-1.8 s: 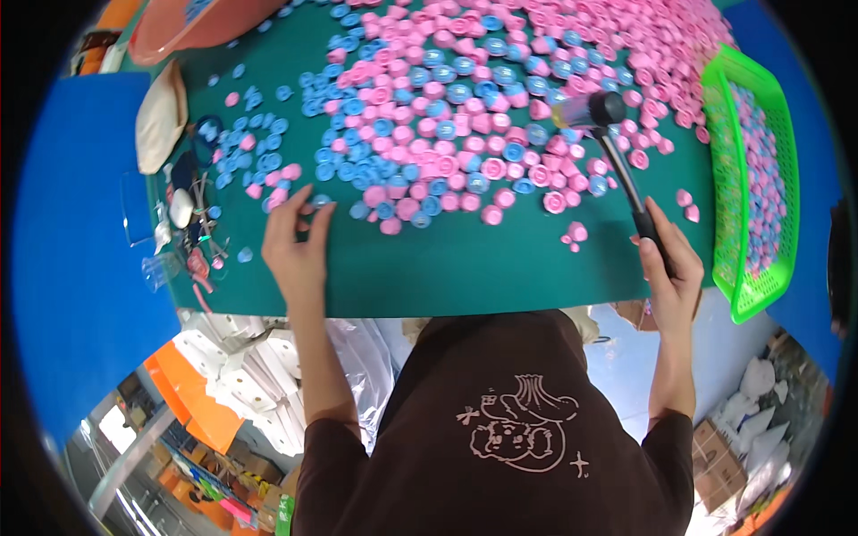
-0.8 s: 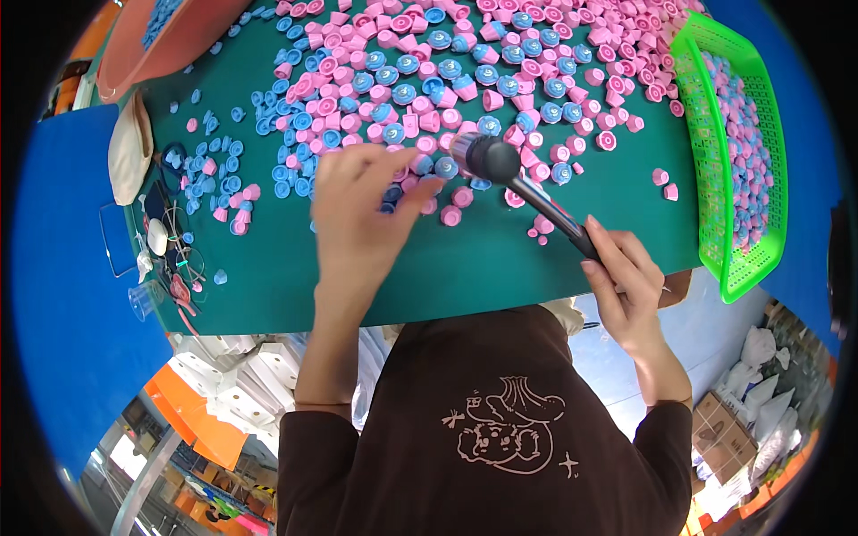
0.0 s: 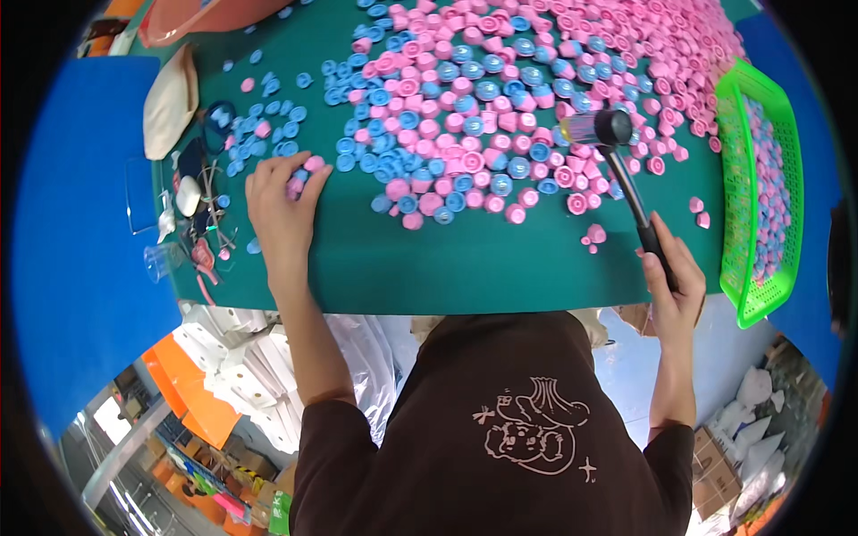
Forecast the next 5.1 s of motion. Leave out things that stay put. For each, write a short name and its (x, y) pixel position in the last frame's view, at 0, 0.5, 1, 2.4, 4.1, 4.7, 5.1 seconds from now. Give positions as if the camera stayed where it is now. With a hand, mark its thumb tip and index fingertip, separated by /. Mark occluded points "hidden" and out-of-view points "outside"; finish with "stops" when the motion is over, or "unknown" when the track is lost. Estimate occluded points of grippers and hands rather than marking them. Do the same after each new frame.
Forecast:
black-handled mallet: (625, 181) (618, 179) (617, 180) (548, 199) (543, 175) (550, 175) (557, 180)
blue plastic cap: hidden hidden hidden hidden (307, 176) (318, 173) (326, 171)
left hand: (320, 170)/(302, 156) (285, 180)/(275, 177) (307, 173)/(298, 165) (452, 175)/(440, 144) (310, 192)/(300, 182) (327, 177)/(316, 169) (330, 177)/(314, 168)
right hand: (645, 256)/(652, 214) (641, 252)/(649, 212) (640, 252)/(646, 215) (600, 257)/(597, 214) (598, 237)/(594, 193) (602, 242)/(599, 199) (605, 247)/(607, 204)

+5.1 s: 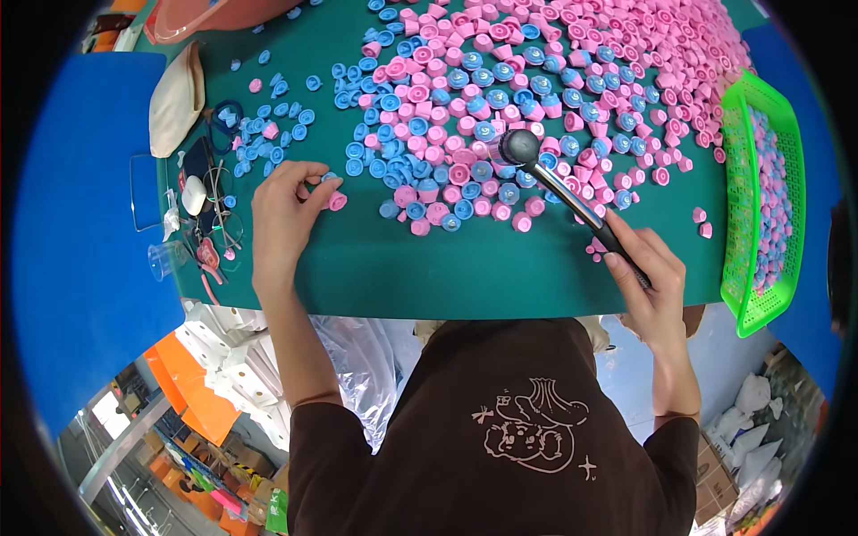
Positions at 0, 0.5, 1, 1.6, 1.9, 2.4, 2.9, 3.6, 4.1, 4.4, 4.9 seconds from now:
black-handled mallet: (559, 189) (560, 187) (539, 198) (573, 162) (592, 165) (590, 165) (589, 163) (463, 197) (425, 206) (381, 209) (476, 120)
blue plastic cap: (330, 177) (418, 167) (457, 175) stops
blue plastic cap: hidden hidden hidden hidden hidden hidden (313, 147) (323, 209) (327, 208) (346, 203) (381, 196)
pink plastic cup: (337, 201) (337, 201) (337, 201) (337, 201) (328, 221) (318, 214) (318, 214) (318, 214) (315, 218) (334, 213) (370, 205)
left hand: (334, 183)/(318, 173) (405, 182)/(399, 155) (455, 190)/(450, 162) (303, 224)/(294, 215) (336, 219)/(327, 208) (300, 145)/(290, 139) (319, 155)/(305, 146) (331, 218)/(314, 205) (336, 217)/(315, 197) (327, 224)/(299, 203) (380, 209)/(363, 184)
right hand: (606, 255)/(608, 213) (607, 256)/(609, 212) (598, 264)/(595, 221) (610, 238)/(612, 192) (622, 240)/(627, 196) (622, 242)/(627, 197) (622, 237)/(627, 194) (529, 254)/(517, 207) (495, 252)/(472, 209) (465, 247)/(429, 211) (544, 203)/(531, 148)

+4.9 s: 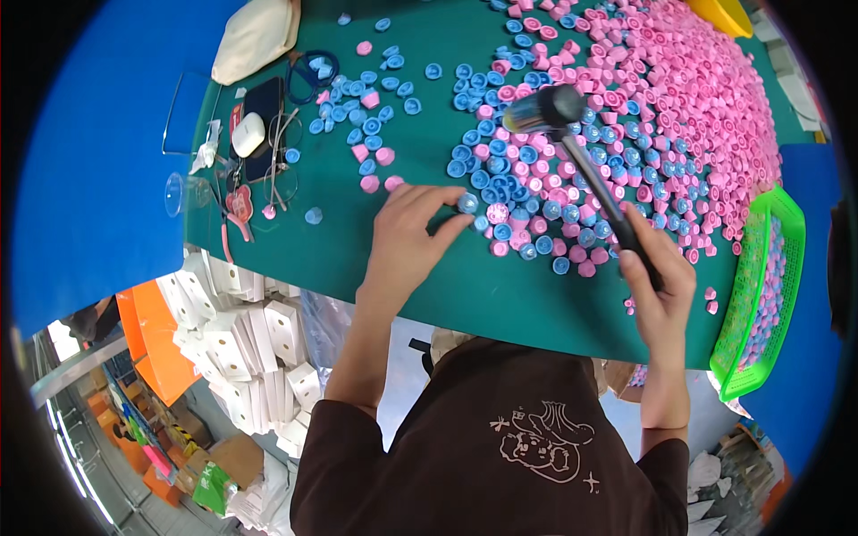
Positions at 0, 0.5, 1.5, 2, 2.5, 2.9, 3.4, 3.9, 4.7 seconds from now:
black-handled mallet: (589, 169) (677, 234) (654, 240) (659, 238) (657, 240) (651, 241) (648, 234) (656, 233) (670, 229)
blue plastic cap: hidden hidden (603, 202) (603, 182) (604, 179) (608, 183) stops
left hand: (461, 216)/(455, 186) (445, 123)/(448, 105) (579, 211)/(601, 192) (586, 194)/(598, 175) (592, 191)/(602, 173) (595, 193)/(601, 173) (601, 198)/(605, 176) (588, 178)/(591, 155) (485, 73)/(470, 67)
right hand: (620, 255)/(628, 209) (679, 302)/(692, 269) (668, 307)/(679, 274) (669, 307)/(683, 273) (668, 307)/(681, 274) (663, 305)/(676, 273) (662, 298)/(675, 264) (667, 294)/(682, 261) (675, 290)/(688, 259)

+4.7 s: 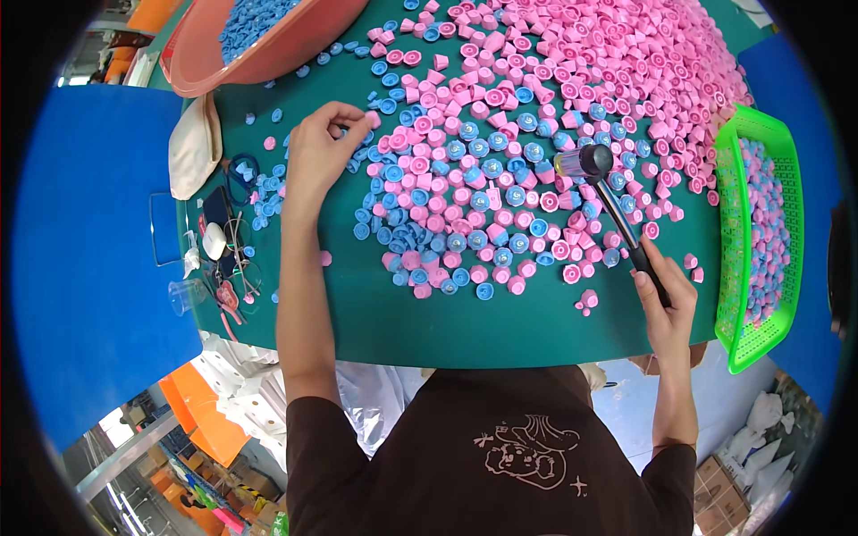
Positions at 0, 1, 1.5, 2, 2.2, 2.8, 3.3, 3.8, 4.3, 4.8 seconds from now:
black-handled mallet: (614, 209) (619, 216) (620, 230) (583, 233) (632, 220) (633, 225) (607, 273) (602, 285) (624, 277) (613, 293)
blue plastic cap: hidden (353, 134) (548, 201) stops
blue plastic cap: hidden hidden hidden hidden hidden hidden (340, 199) (511, 233) (562, 263) (563, 266)
left hand: (372, 127)/(360, 125) (360, 134)/(340, 127) (536, 213)/(555, 185) (448, 168)/(443, 140) (346, 145)/(337, 136) (340, 183)/(332, 169) (338, 204)/(326, 193) (489, 232)/(492, 209) (544, 270)/(556, 253) (539, 270)/(543, 246)
right hand: (636, 275)/(644, 236) (642, 287)/(651, 250) (641, 296)/(650, 260) (626, 297)/(630, 259) (650, 286)/(657, 247) (647, 296)/(657, 258) (641, 331)/(645, 296) (636, 340)/(641, 307) (643, 339)/(654, 305) (631, 351)/(640, 320)

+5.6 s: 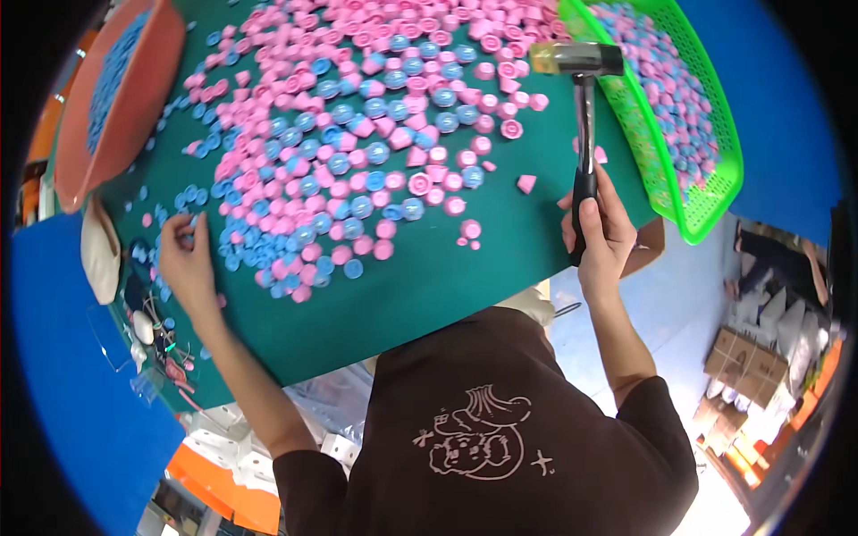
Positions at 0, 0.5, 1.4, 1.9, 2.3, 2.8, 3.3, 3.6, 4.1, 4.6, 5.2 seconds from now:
black-handled mallet: (585, 127) (600, 201) (581, 210) (575, 204) (575, 203) (579, 210) (565, 220) (618, 165) (601, 143) (612, 150) (582, 164)
blue plastic cap: (196, 221) (364, 240) (496, 163) (514, 172) (540, 188) (530, 184) stops
blue plastic cap: hidden hidden hidden hidden hidden hidden hidden hidden (208, 210) (200, 226) (511, 130)
left hand: (200, 217)/(188, 216) (359, 248)/(350, 226) (485, 180)/(486, 162) (502, 186)/(508, 167) (523, 199)/(532, 180) (519, 196)/(525, 177) (405, 171)/(396, 147) (186, 218)/(181, 214) (212, 211)/(203, 203) (204, 231)/(192, 222) (506, 145)/(508, 123)
right hand: (584, 200)/(586, 160) (623, 258)/(628, 223) (601, 264)/(609, 230) (599, 262)/(605, 227) (598, 261)/(604, 227) (602, 266)/(606, 233) (606, 267)/(610, 233) (628, 232)/(619, 200) (614, 212)/(603, 184) (620, 213)/(616, 183) (607, 226)/(610, 192)

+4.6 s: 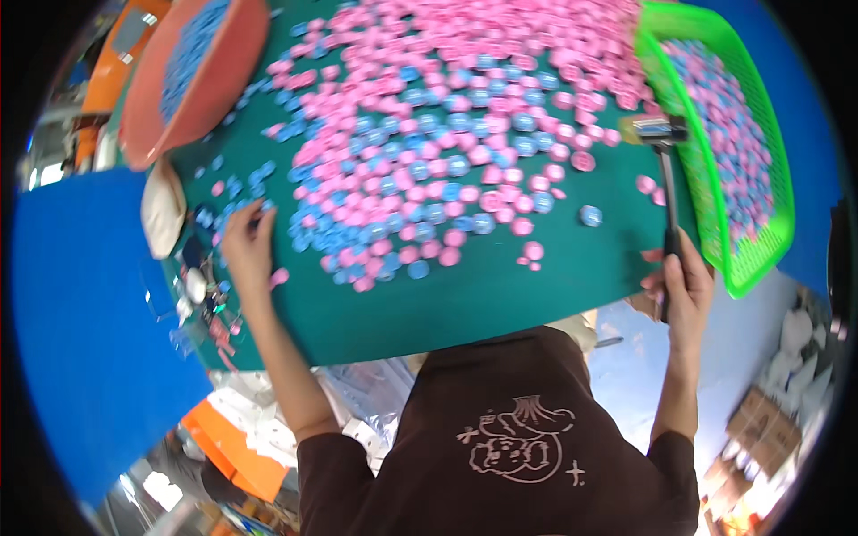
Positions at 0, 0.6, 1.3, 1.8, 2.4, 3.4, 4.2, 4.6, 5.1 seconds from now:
black-handled mallet: (668, 190) (638, 201) (626, 191) (627, 161) (625, 147) (634, 163) (660, 158) (633, 143) (636, 144)
blue plastic cap: (267, 206) (577, 161) stops
blue plastic cap: hidden hidden hidden (274, 172) (282, 219) (577, 125) stops
left hand: (270, 211)/(259, 201) (569, 174)/(573, 153) (324, 153)/(311, 141) (279, 180)/(267, 175) (282, 227)/(273, 222) (573, 138)/(572, 118) (254, 150)/(247, 143) (291, 145)/(284, 132) (272, 183)/(266, 176)
right hand: (668, 254)/(668, 223) (654, 265)/(661, 231) (654, 253)/(659, 216) (650, 230)/(655, 189) (656, 221)/(659, 181) (656, 231)/(661, 196) (667, 222)/(671, 188) (657, 210)/(659, 172) (655, 211)/(663, 175)

